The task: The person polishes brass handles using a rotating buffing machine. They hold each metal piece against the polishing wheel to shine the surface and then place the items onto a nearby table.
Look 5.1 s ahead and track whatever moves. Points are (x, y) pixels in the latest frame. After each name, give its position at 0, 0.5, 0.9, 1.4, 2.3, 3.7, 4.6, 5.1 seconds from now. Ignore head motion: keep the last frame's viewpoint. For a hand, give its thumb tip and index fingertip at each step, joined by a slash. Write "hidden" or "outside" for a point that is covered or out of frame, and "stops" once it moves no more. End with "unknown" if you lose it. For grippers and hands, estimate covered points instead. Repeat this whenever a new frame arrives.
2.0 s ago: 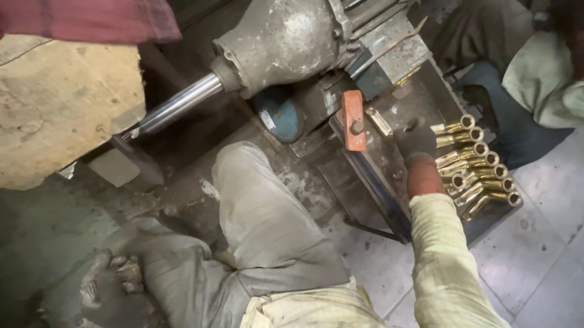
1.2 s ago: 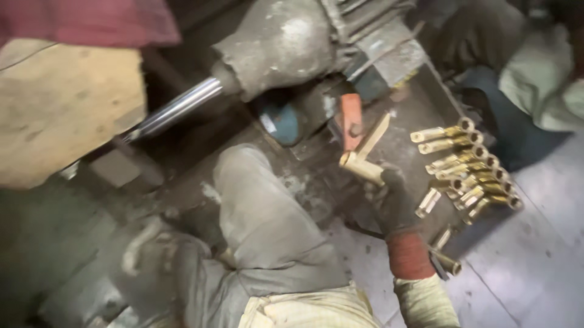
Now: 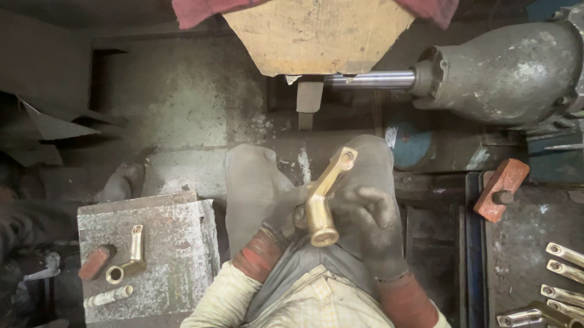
brass lever handle: (324, 193) (333, 185) (333, 185) (333, 184) (339, 189) (320, 195) (291, 161) (290, 157)
left hand: (305, 191)/(327, 187) (311, 184)/(332, 195) (314, 184)/(332, 202) (319, 185)/(332, 202) (321, 194)/(327, 204) (288, 167)/(294, 161) (295, 138)/(292, 138) (293, 136)/(293, 130)
right hand: (354, 211)/(359, 192) (339, 194)/(328, 164) (341, 192)/(326, 165) (338, 192)/(324, 168) (346, 187)/(325, 169) (308, 185)/(313, 170) (295, 155)/(295, 151) (295, 153)/(294, 150)

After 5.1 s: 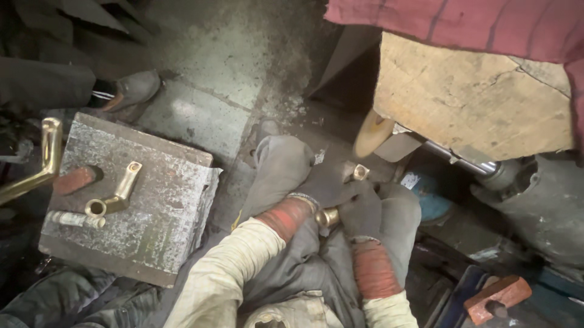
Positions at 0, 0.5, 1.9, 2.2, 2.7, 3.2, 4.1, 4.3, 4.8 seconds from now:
brass lever handle: (341, 197) (340, 201) (367, 237) (370, 221) (366, 186) (362, 175) (340, 171) (342, 179) (372, 243)
left hand: (363, 186)/(362, 175) (364, 190)/(356, 180) (358, 217)/(368, 204) (359, 204)/(361, 201) (353, 161)/(354, 172) (354, 156)/(355, 163) (327, 156)/(328, 153) (327, 157)/(328, 160) (376, 278)/(377, 266)
right hand: (344, 191)/(346, 188) (342, 193)/(344, 191) (383, 262)/(381, 240) (391, 237)/(401, 221) (382, 198)/(385, 190) (376, 181)/(373, 175) (362, 179)/(355, 176) (359, 186)/(355, 195) (408, 260)/(387, 239)

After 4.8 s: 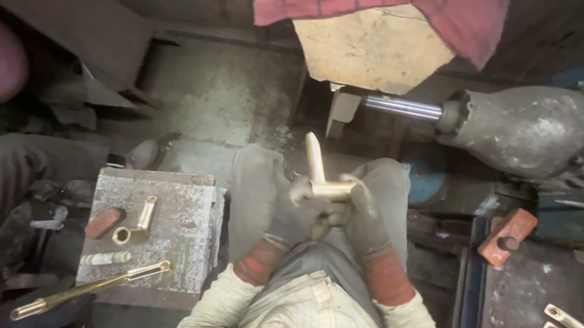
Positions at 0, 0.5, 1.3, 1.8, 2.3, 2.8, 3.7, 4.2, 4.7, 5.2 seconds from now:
brass lever handle: (321, 177) (395, 188) (349, 199) (333, 161) (346, 157) (347, 157) (325, 153) (324, 161) (326, 180) (328, 167)
left hand: (326, 199)/(327, 192) (330, 207)/(332, 191) (294, 181)/(285, 171) (301, 127)/(312, 148) (313, 127)/(326, 144) (314, 128)/(326, 145) (294, 128)/(291, 148) (288, 131)/(303, 147) (305, 126)/(322, 148) (310, 133)/(326, 139)
right hand: (357, 185)/(340, 178) (406, 192)/(385, 185) (378, 188)/(377, 174) (355, 150)/(350, 141) (365, 135)/(359, 138) (357, 144)/(355, 142) (343, 144)/(345, 144) (347, 139)/(341, 138) (348, 174)/(344, 171) (345, 145)/(340, 151)

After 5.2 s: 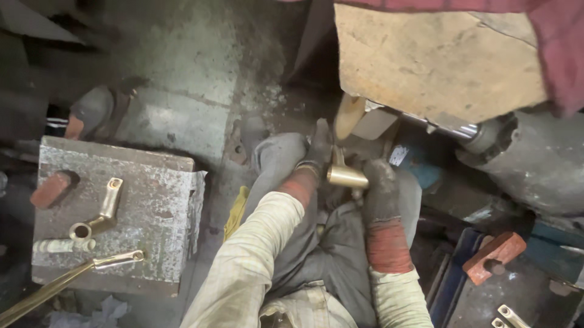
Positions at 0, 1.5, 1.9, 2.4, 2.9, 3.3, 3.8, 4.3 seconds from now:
brass lever handle: (341, 171) (332, 164) (327, 188) (327, 187) (329, 186) (337, 175) (341, 164) (336, 148)
left hand: (321, 122)/(337, 129) (302, 110)/(329, 125) (295, 121)/(325, 137) (299, 121)/(326, 135) (304, 117)/(329, 135) (318, 121)/(333, 142) (317, 121)/(327, 129) (305, 108)/(329, 115)
right hand: (374, 164)/(365, 166) (363, 166)/(356, 165) (357, 196)/(352, 192) (358, 192)/(352, 187) (358, 192)/(354, 190) (366, 173)/(357, 173) (359, 147)/(348, 152) (354, 139)/(342, 138)

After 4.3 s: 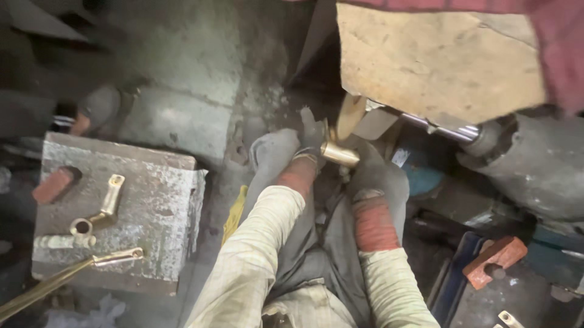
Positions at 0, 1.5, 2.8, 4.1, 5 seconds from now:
brass lever handle: (338, 151) (334, 227) (335, 169) (328, 144) (348, 169)
small dark abrasive stone: (495, 271) (495, 271) (408, 201) (358, 153) (517, 274)
left hand: (305, 108)/(330, 116) (327, 218)/(330, 210) (331, 181)/(323, 159) (333, 147)/(324, 136) (350, 185)/(342, 163)
right hand: (358, 143)/(346, 142) (364, 270)/(376, 233) (409, 221)/(440, 183) (346, 153)/(374, 139) (521, 277)/(557, 286)

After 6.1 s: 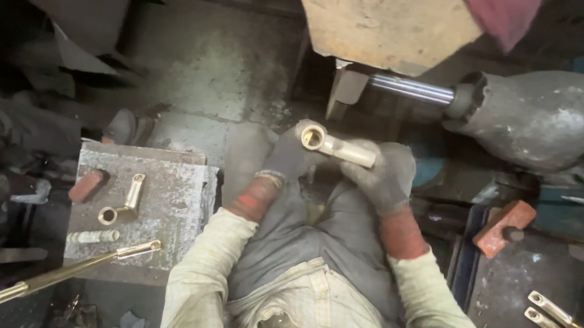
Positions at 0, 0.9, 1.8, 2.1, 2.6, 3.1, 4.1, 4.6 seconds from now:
brass lever handle: (335, 147) (335, 123) (314, 123) (306, 122) (306, 129) (334, 152) (331, 133) (325, 127)
left hand: (327, 156)/(321, 134) (325, 137)/(319, 130) (310, 134)/(308, 129) (300, 144)/(298, 139) (306, 144)/(298, 143) (327, 153)/(327, 135) (329, 142)/(323, 138) (324, 137)/(321, 134)
right hand: (343, 167)/(347, 149) (343, 130)/(339, 126) (324, 129)/(324, 127) (317, 125)/(314, 130) (317, 136)/(312, 136) (335, 167)/(344, 151) (327, 139)/(335, 129) (327, 131)/(337, 129)

